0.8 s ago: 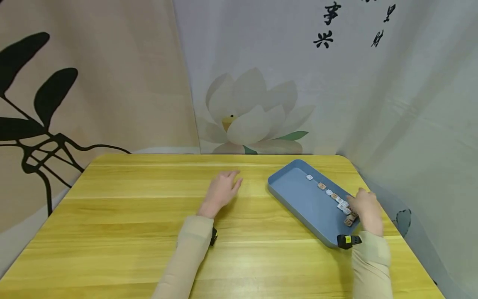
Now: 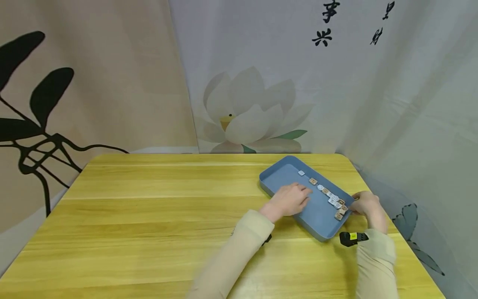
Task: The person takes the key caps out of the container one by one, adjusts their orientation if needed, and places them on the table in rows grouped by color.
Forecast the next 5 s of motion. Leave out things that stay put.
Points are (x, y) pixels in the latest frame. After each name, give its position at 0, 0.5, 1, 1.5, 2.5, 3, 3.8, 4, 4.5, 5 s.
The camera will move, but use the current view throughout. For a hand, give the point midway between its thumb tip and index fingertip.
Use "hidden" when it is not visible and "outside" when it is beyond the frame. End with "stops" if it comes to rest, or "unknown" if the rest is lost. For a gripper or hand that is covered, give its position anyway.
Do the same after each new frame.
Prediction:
pink key cap: (338, 216) (338, 216) (326, 214) (316, 212) (284, 198) (266, 194) (229, 192) (229, 195) stops
left hand: (305, 195) (324, 212) (324, 218) (317, 212) (282, 199) (264, 195) (229, 195) (227, 199) (230, 199) (284, 193)

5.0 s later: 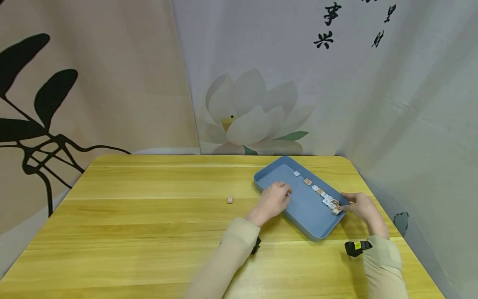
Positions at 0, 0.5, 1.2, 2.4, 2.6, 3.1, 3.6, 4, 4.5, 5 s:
pink key cap: (335, 211) (332, 213) (328, 217) (308, 210) (300, 206) (267, 194) (231, 187) (222, 197) stops
left hand: (286, 195) (333, 213) (327, 219) (309, 214) (301, 211) (267, 196) (229, 188) (219, 198) (219, 200) (224, 189)

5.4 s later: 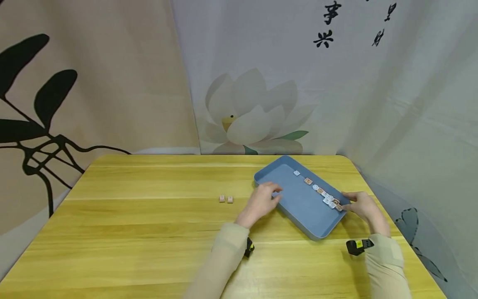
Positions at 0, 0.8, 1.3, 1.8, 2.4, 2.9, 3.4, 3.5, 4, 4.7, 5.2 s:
pink key cap: (339, 208) (339, 208) (334, 212) (328, 216) (316, 208) (306, 206) (295, 201) (289, 200) (254, 192) (214, 196) (214, 198)
left hand: (277, 192) (331, 210) (334, 215) (327, 218) (314, 209) (304, 209) (293, 204) (288, 202) (252, 193) (212, 196) (210, 199)

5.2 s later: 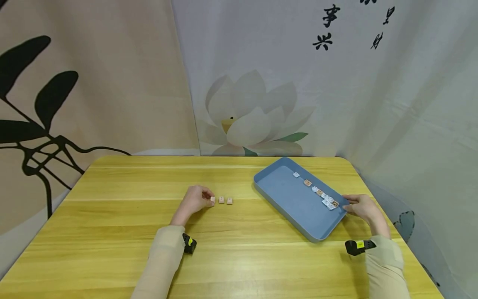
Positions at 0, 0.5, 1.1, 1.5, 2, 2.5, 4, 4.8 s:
pink key cap: (335, 203) (335, 203) (335, 203) (335, 203) hidden hidden (309, 204) (290, 200)
left hand: (210, 200) (210, 196) (274, 185) (317, 198) (333, 208) (331, 213) (307, 206) (289, 203)

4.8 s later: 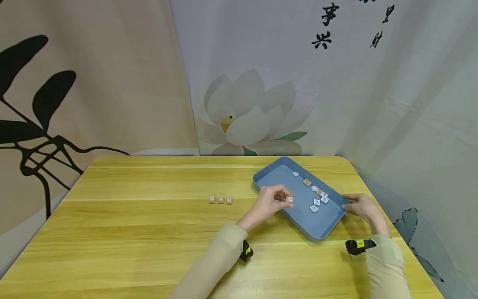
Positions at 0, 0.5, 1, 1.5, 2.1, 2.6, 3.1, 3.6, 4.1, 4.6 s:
pink key cap: (290, 199) (272, 196) (253, 196) (222, 196) (205, 197) stops
left hand: (288, 202) (271, 197) (253, 197) (220, 195) (202, 198) (199, 199) (198, 195) (253, 189) (306, 195) (316, 198)

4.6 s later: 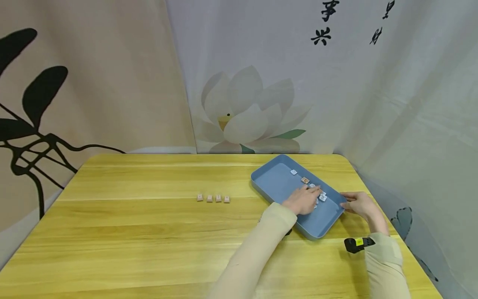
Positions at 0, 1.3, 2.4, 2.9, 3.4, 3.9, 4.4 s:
pink key cap: hidden (307, 196) (288, 191) (280, 189) (267, 188) (237, 186) (204, 185)
left hand: (315, 196) (304, 197) (290, 194) (281, 191) (267, 190) (236, 186) (204, 185)

